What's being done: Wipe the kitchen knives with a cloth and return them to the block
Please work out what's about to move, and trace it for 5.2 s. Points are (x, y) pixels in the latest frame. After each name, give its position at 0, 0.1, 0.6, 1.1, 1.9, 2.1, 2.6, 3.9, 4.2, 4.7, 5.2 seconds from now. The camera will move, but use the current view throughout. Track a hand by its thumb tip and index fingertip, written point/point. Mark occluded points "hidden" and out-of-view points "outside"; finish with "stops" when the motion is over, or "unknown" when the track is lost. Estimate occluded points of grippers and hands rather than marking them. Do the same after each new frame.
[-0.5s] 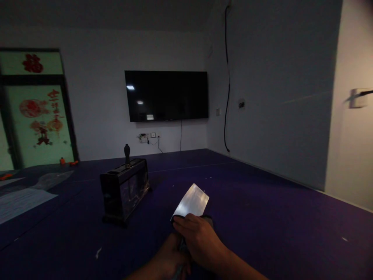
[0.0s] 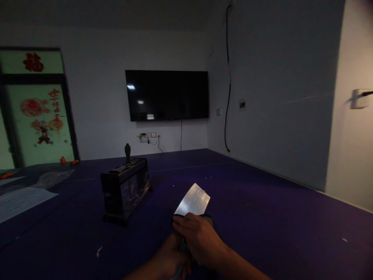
steel cleaver with grey handle: (188, 210) (188, 210) (187, 212) (185, 216) (184, 217) (181, 217) (176, 216) (175, 213) (179, 216) (183, 219) (184, 221)
dark grey and yellow cloth: (185, 243) (184, 242) (186, 245) (187, 246) (188, 246) (192, 246) (192, 243) (195, 245) (200, 238) (206, 226) (208, 223)
left hand: (190, 261)/(195, 248) (192, 260)/(196, 246) (191, 259)/(195, 254) (192, 257)/(194, 261) (191, 259)/(192, 264) (193, 250)/(190, 259) (189, 243)/(188, 242) (189, 241)/(186, 240) (191, 246)/(188, 242) (193, 252)/(191, 247) (193, 254)/(191, 247)
right hand: (185, 237)/(171, 227) (185, 238)/(171, 227) (187, 241)/(172, 235) (191, 240)/(178, 244) (191, 242)/(184, 247) (194, 240)/(190, 246) (194, 233)/(181, 232) (193, 229)/(179, 225) (200, 212)/(186, 205) (210, 204)/(198, 191) (214, 201)/(207, 190)

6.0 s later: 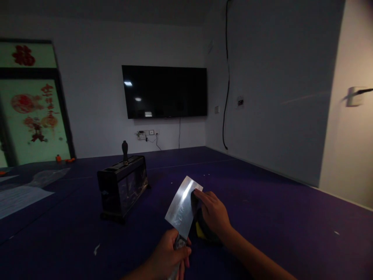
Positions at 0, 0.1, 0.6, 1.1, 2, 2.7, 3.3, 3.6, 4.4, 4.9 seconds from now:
dark grey and yellow cloth: (201, 222) (201, 223) (199, 223) (201, 223) (197, 230) (203, 224) (205, 219) (199, 232) (203, 224) (197, 233)
right hand: (205, 202)/(194, 193) (204, 204)/(192, 196) (201, 205)/(191, 194) (202, 203)/(191, 195) (197, 208)/(185, 202) (203, 202)/(192, 196) (205, 200)/(193, 191) (198, 211)/(183, 204) (203, 204)/(191, 194) (196, 211)/(184, 204)

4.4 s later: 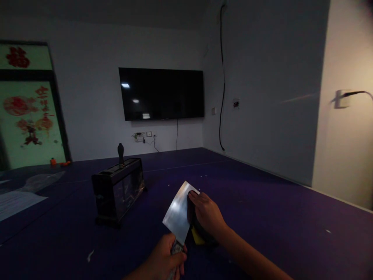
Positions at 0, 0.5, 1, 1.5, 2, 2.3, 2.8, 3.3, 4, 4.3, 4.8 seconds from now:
dark grey and yellow cloth: (198, 226) (192, 236) (194, 228) (198, 225) (197, 226) (197, 228) (199, 225) stops
right hand: (198, 206)/(186, 196) (191, 213)/(179, 207) (196, 210)/(183, 203) (198, 203)/(186, 196) (197, 204)/(185, 198) (198, 206)/(186, 202) (198, 203)/(186, 197) (201, 202)/(190, 192) (200, 205)/(189, 196) (202, 203)/(194, 193) (201, 205)/(192, 195)

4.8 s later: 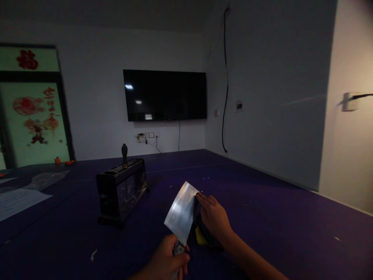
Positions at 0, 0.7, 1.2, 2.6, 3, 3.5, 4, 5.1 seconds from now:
steel cleaver with grey handle: (181, 222) (177, 216) (182, 218) (174, 219) (169, 219) (171, 220) (170, 220) (176, 221)
dark grey and yellow cloth: (203, 229) (203, 230) (204, 228) (197, 234) (191, 236) (195, 236) (193, 237) (200, 231)
left hand: (189, 257)/(188, 249) (183, 241)/(187, 248) (186, 242)/(180, 229) (176, 224)/(176, 232) (170, 220)/(171, 230) (173, 223)/(174, 232) (171, 223)/(172, 232) (176, 227)/(177, 233)
right hand: (204, 207)/(196, 197) (205, 207)/(196, 199) (208, 205)/(200, 197) (196, 214)/(183, 210) (191, 226)/(177, 229) (191, 222)/(179, 220) (192, 227)/(179, 228) (202, 213)/(186, 200)

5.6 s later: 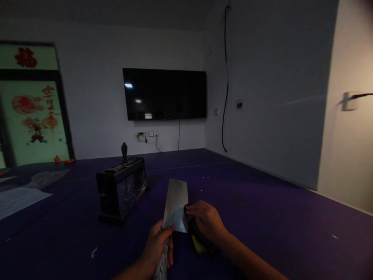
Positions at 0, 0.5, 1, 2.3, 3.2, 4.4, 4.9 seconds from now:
steel cleaver with grey handle: (173, 219) (172, 217) (175, 220) (179, 226) stops
dark grey and yellow cloth: (197, 235) (195, 243) (199, 234) (203, 224) stops
left hand: (174, 224)/(174, 230) (172, 222)/(172, 227) (174, 225)/(174, 230) (178, 234)/(179, 232) stops
right hand: (198, 215)/(185, 215) (193, 232)/(182, 237) (200, 213)/(187, 211) (205, 204)/(193, 196) (207, 201)/(195, 193) (204, 206)/(191, 198) (206, 203)/(194, 191)

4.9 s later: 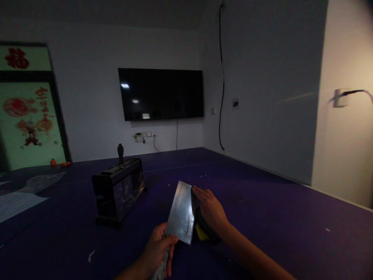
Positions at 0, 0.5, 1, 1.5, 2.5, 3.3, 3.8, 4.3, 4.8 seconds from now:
dark grey and yellow cloth: (201, 223) (198, 227) (199, 227) (200, 225) (200, 224) (197, 231) (196, 233) (200, 226) (196, 233)
right hand: (203, 202)/(191, 191) (199, 206)/(186, 201) (199, 205)/(188, 197) (201, 204)/(189, 195) (201, 202)/(190, 195) (194, 209)/(182, 204) (194, 210)/(182, 203) (201, 204)/(189, 196) (195, 210)/(183, 207)

